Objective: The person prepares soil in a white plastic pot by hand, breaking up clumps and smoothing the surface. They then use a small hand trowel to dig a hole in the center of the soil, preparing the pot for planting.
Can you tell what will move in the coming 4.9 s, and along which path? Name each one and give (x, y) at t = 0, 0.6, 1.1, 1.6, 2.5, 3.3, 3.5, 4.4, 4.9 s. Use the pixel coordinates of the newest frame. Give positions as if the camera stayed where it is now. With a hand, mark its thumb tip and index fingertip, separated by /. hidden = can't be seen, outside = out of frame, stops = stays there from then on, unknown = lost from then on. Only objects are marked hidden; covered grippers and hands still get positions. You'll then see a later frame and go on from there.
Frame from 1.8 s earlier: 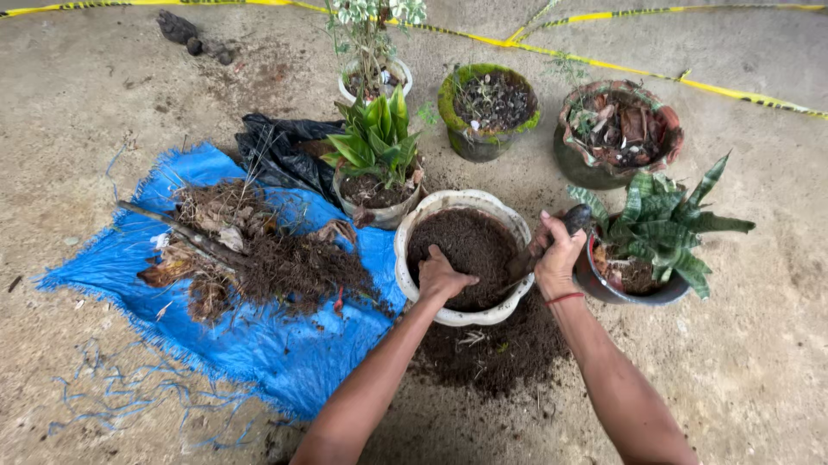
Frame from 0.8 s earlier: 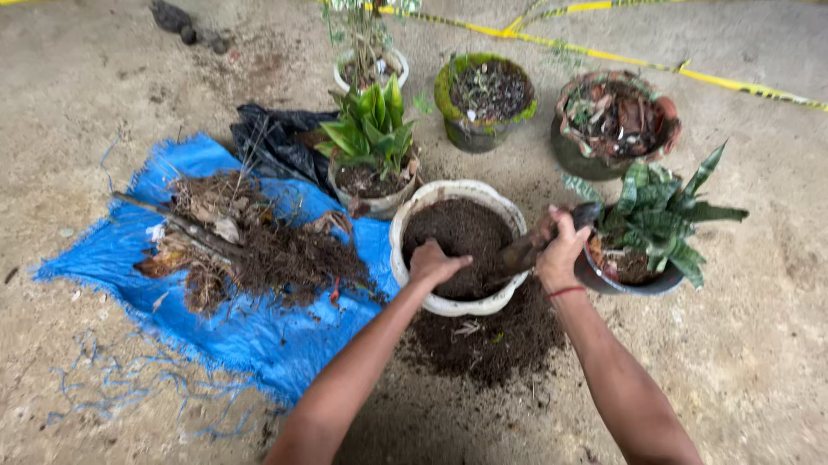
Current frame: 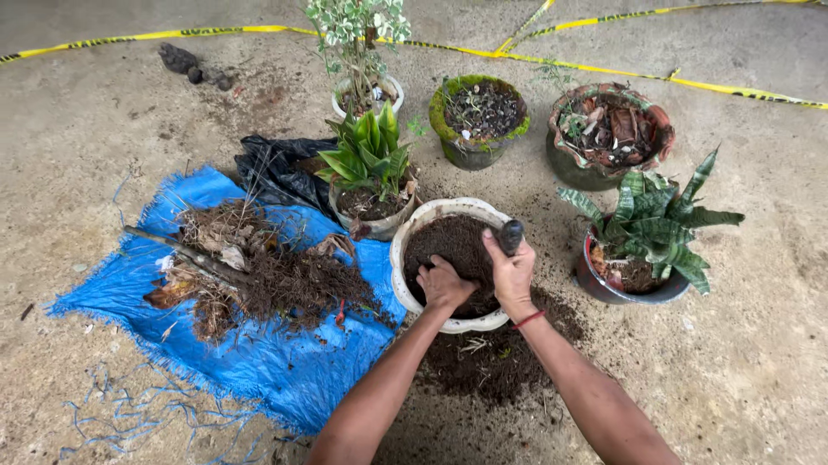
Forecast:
hand trowel with black handle: (505, 258) (530, 234) (519, 246) (508, 253) (521, 246) (499, 239) (511, 237) (523, 222) (517, 222)
left hand: (482, 285)/(430, 253) (481, 285)/(435, 253) (477, 278)/(436, 255) (469, 295)/(448, 291) (453, 281)/(437, 271) (459, 288)/(436, 272) (460, 283)/(448, 279) (437, 232)/(434, 225) (434, 269)/(432, 266)
right hand: (489, 233)/(492, 241) (531, 202)/(537, 221) (514, 219)/(516, 230) (495, 226)/(499, 235) (523, 204)/(522, 221) (483, 208)/(488, 230) (496, 208)/(498, 227) (513, 182)/(518, 207) (507, 185)/(510, 210)

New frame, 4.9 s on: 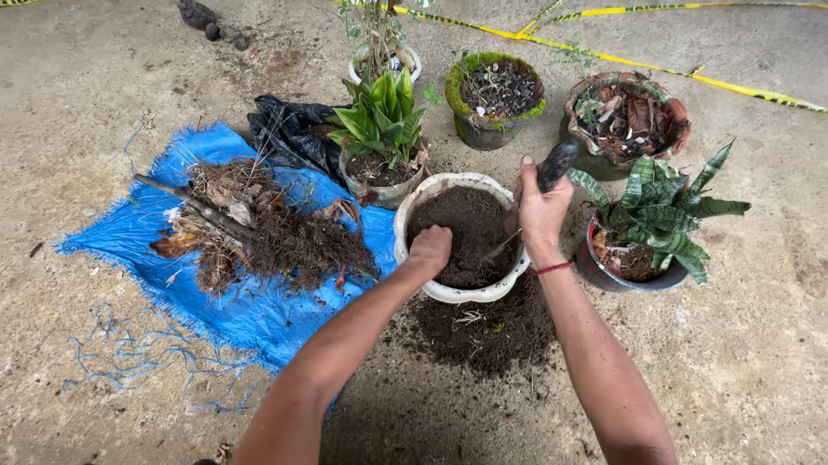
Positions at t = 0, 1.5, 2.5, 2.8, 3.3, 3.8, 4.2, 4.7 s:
hand trowel with black handle: (530, 200) (530, 212) (540, 189) (543, 194) (535, 194) (520, 193) (513, 211) (535, 242)
left hand: (442, 246)/(440, 242) (466, 257)/(481, 252) (482, 212)/(490, 200) (459, 245)/(468, 228) (490, 264)/(498, 263) (377, 211)/(378, 210) (466, 284)/(448, 265) (473, 278)/(443, 244)
right hand: (525, 163)/(525, 188) (541, 163)/(541, 188) (551, 137)/(556, 157) (547, 143)/(550, 163) (547, 138)/(552, 166) (521, 144)/(522, 173) (510, 169)/(511, 189) (573, 194)/(569, 209)

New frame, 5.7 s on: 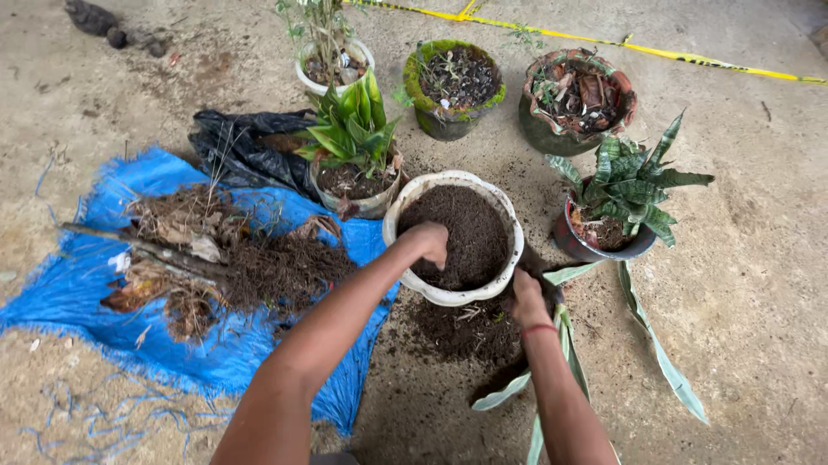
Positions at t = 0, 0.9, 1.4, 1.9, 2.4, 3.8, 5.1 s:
hand trowel with black handle: (537, 275) (515, 284) stops
left hand: (438, 270)/(433, 254) (430, 265)/(445, 227) (427, 254)/(442, 221) (428, 236)/(434, 210) (431, 235)/(435, 213) (431, 233)/(432, 208) (443, 272)/(472, 262)
right hand: (515, 260)/(511, 267) (428, 267)/(485, 237) (433, 279)/(476, 237) (437, 234)/(478, 245) (439, 262)/(469, 240) (445, 276)/(461, 236) (527, 261)/(533, 262)

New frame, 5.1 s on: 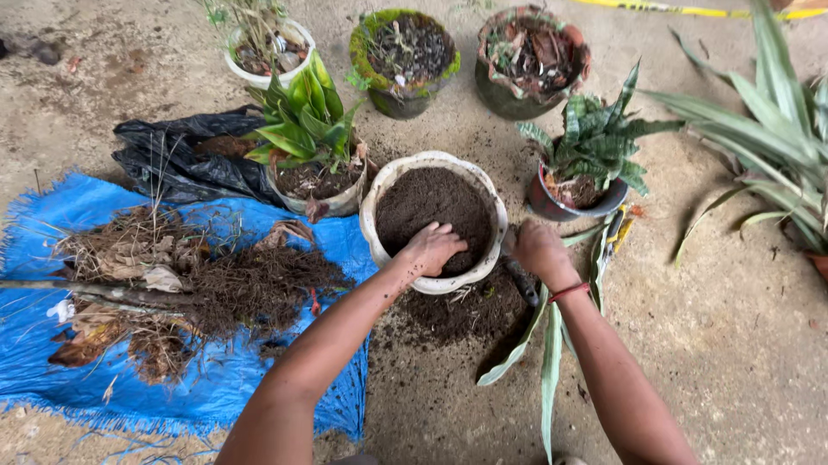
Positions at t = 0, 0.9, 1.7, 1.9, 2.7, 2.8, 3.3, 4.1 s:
hand trowel with black handle: (519, 271) (526, 231) (489, 262) (487, 243) (520, 258) (522, 249) (501, 250) (511, 250)
left hand: (433, 267)/(460, 250) (446, 244)/(468, 239) (428, 266)/(451, 231) (427, 269)/(447, 231) (437, 261)/(442, 224) (437, 255)/(442, 223) (438, 269)/(438, 225) (438, 262)/(436, 244)
right hand: (517, 239)/(522, 238) (557, 216)/(571, 222) (507, 276)/(523, 263) (497, 253)/(498, 236) (539, 261)/(545, 257) (557, 254)/(558, 251) (504, 261)/(510, 257) (544, 244)/(542, 244)

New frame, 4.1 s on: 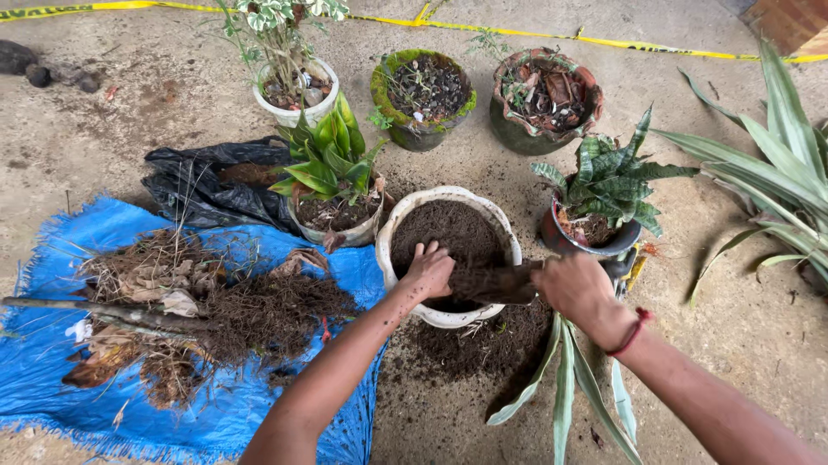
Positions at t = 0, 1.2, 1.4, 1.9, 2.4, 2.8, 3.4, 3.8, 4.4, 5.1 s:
hand trowel with black handle: (520, 283) (509, 253) (506, 250) (543, 248) (514, 301) (503, 296) (495, 295) (506, 295) (515, 248) (554, 219)
left hand: (446, 289)/(445, 272) (368, 246)/(368, 241) (362, 239)/(361, 235) (454, 247)/(460, 237) (441, 295)/(439, 251) (444, 291)/(438, 248) (442, 288)/(437, 249) (453, 274)/(437, 249) (474, 253)/(469, 233) (449, 221)/(460, 228)
right hand: (554, 279)/(552, 278) (507, 252)/(516, 253) (506, 256)/(524, 252) (558, 243)/(569, 242) (515, 311)/(517, 307) (519, 301)/(529, 301) (508, 298)/(515, 296) (523, 296)/(523, 283) (540, 249)/(537, 243) (579, 225)/(563, 214)

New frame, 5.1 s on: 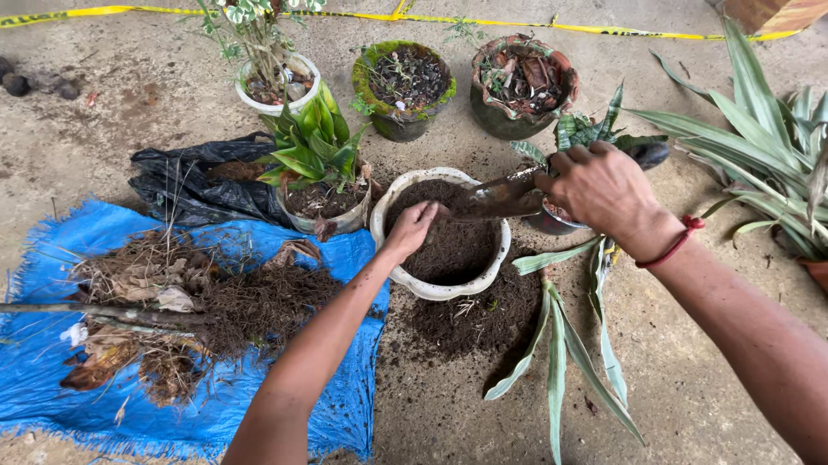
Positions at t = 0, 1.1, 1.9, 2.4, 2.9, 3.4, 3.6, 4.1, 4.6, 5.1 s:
hand trowel with black handle: (537, 190) (507, 215) (528, 281) (532, 288) (532, 288) (532, 288) (532, 288) (532, 288) (532, 285) (533, 273)
left hand: (439, 203)/(449, 210) (442, 222)/(450, 210) (451, 233)/(442, 226) (420, 227)/(433, 222) (417, 240)/(433, 226) (434, 254)/(436, 243) (437, 252)/(439, 241) (430, 249)/(433, 238) (428, 261)/(433, 232) (434, 234)/(435, 229)
right hand: (560, 192)/(545, 183) (515, 227)/(525, 234) (531, 284)/(543, 291) (477, 290)/(474, 286) (488, 290)/(486, 286) (480, 293)/(478, 295) (474, 320)/(479, 314) (496, 289)/(492, 285) (506, 282)/(504, 272) (519, 259)/(515, 264)

